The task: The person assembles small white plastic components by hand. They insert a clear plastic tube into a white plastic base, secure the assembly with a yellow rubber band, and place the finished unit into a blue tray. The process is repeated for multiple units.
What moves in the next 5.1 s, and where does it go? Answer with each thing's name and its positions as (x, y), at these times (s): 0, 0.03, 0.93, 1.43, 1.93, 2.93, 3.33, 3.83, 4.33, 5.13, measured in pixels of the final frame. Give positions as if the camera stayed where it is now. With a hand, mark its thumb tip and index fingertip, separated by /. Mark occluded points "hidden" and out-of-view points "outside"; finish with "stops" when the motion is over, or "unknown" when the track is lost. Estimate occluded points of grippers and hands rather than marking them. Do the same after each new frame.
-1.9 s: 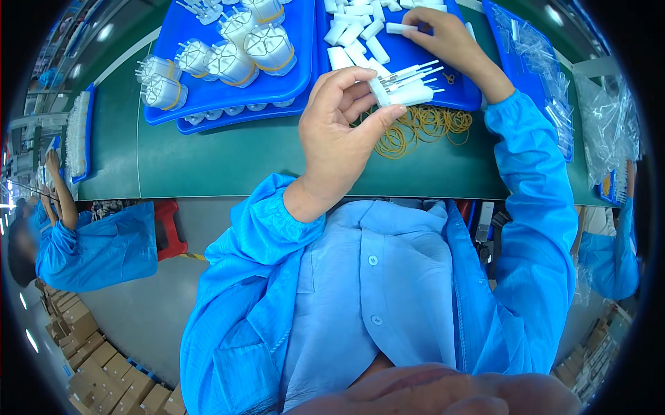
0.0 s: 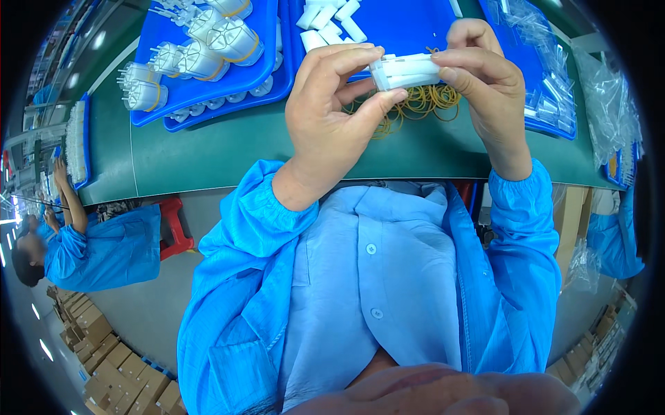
white plastic base with prongs: (397, 73) (396, 72) (361, 66) (399, 66) (398, 67) (391, 68) (381, 60) (364, 56) (394, 56) (396, 60)
white foam insert: hidden hidden outside (455, 48) (450, 55) (404, 58) hidden hidden hidden hidden
white foam insert: hidden hidden hidden hidden hidden hidden hidden outside (465, 38) (430, 59)
left hand: (396, 94)/(379, 53) (395, 94)/(378, 52) (362, 86)/(337, 51) (391, 90)/(376, 54) (394, 90)/(379, 52) (390, 93)/(372, 57) (378, 84)/(355, 47) (364, 81)/(342, 45) (392, 81)/(374, 38) (391, 84)/(380, 45)
right hand: (444, 74)/(437, 61) (442, 73)/(435, 60) outside (475, 51)/(469, 27) (474, 58)/(470, 34) (435, 69)/(425, 55) outside outside (481, 45)/(476, 22) (462, 55)/(441, 37)

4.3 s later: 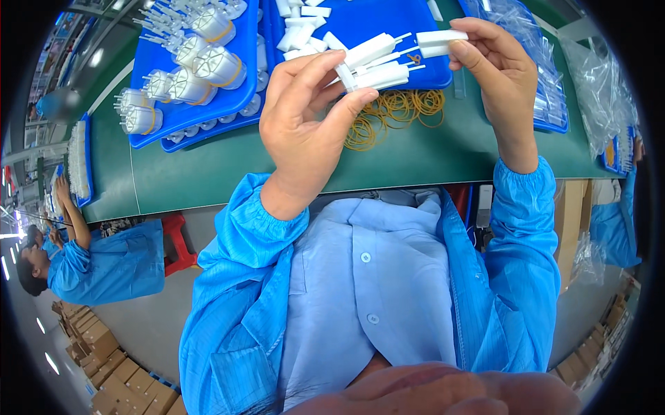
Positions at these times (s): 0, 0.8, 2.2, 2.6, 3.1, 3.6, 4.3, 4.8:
white plastic base with prongs: (369, 70) (371, 72) (366, 80) (374, 88) (367, 77) (409, 98) (408, 113) (393, 101)
white foam insert: (442, 43) (405, 68) (376, 81) hidden hidden hidden hidden hidden
clear plastic tube: hidden hidden hidden hidden hidden (523, 74) (485, 97) (483, 99)
left hand: (369, 94)/(347, 54) (369, 96)/(354, 60) (364, 105)/(349, 67) (366, 111)/(358, 78) (342, 80)/(345, 64) (392, 105)/(382, 77) (395, 131)/(384, 86) (383, 123)/(370, 82)
right hand: (457, 48)/(452, 25) (436, 60)/(415, 45) (413, 95)/(409, 76) (417, 95)/(412, 78) (514, 92)/(513, 76) (533, 91)/(524, 71) (513, 111)/(500, 82) (504, 109)/(501, 78)

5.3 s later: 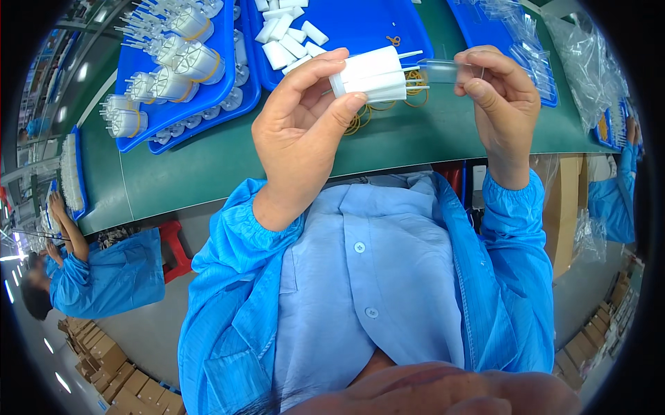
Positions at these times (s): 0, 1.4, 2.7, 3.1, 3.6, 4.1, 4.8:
white plastic base with prongs: (368, 77) (354, 72) (361, 78) (363, 80) (369, 76) (369, 69) (370, 63)
clear plastic tube: (450, 73) (409, 80) (368, 44) (368, 43) (372, 46) (373, 60) hidden
left hand: (360, 102)/(344, 60) (370, 94)/(359, 75) (359, 87)/(339, 88) (362, 88)/(343, 92) (363, 89)/(348, 82) (321, 75)/(342, 67) (362, 77)/(349, 66)
right hand: (470, 85)/(466, 56) (435, 98)/(436, 71) (364, 105)/(378, 9) (358, 108)/(377, 4) (368, 99)/(381, 2) (371, 81)/(380, 31) (379, 91)/(389, 46)

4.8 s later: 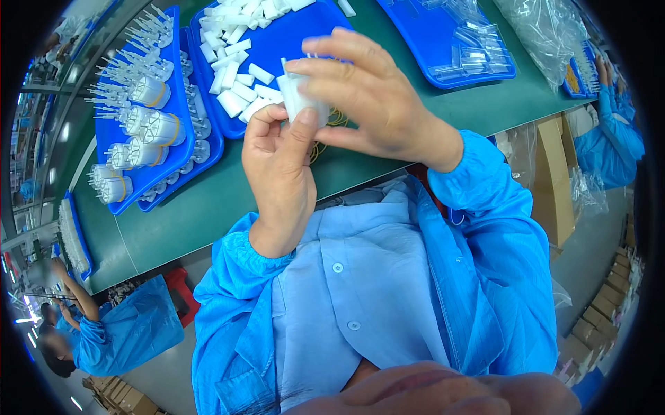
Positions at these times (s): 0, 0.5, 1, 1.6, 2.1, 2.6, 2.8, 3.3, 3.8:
white plastic base with prongs: (303, 98) (288, 92) (296, 96) (283, 110) (291, 109) (291, 110) (288, 112) stops
clear plastic tube: hidden (409, 5) (394, 52) (349, 72) (347, 82) (347, 94) (346, 92) (339, 106) (331, 95)
left hand: (299, 112)/(288, 104) (295, 109)/(264, 94) (298, 122)/(274, 92) (288, 132)/(266, 101) (299, 131)/(272, 96) (303, 126)/(288, 100) (301, 126)/(286, 103) (304, 129)/(293, 108) (299, 129)/(287, 109)
right hand: (320, 120)/(312, 78) (413, 10)/(423, 7) (420, 47)/(396, 25) (379, 70)/(359, 42) (370, 88)/(352, 57) (370, 103)/(354, 70) (366, 101)/(351, 68) (360, 100)/(343, 75) (357, 83)/(341, 58)

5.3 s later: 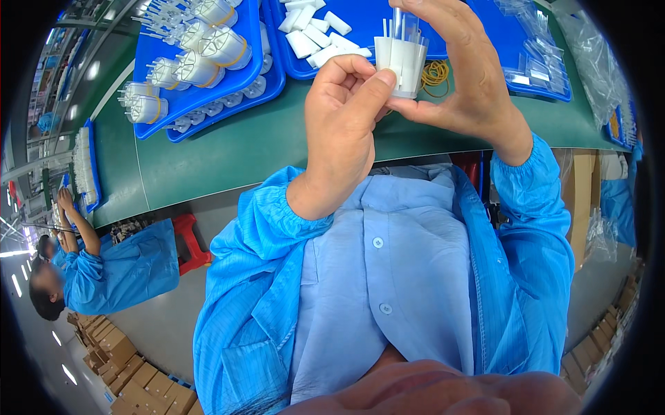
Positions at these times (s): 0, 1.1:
white plastic base with prongs: (400, 67) (375, 42)
left hand: (383, 72)/(374, 66) (377, 63)/(348, 42)
right hand: (401, 88)/outside (511, 4)/outside

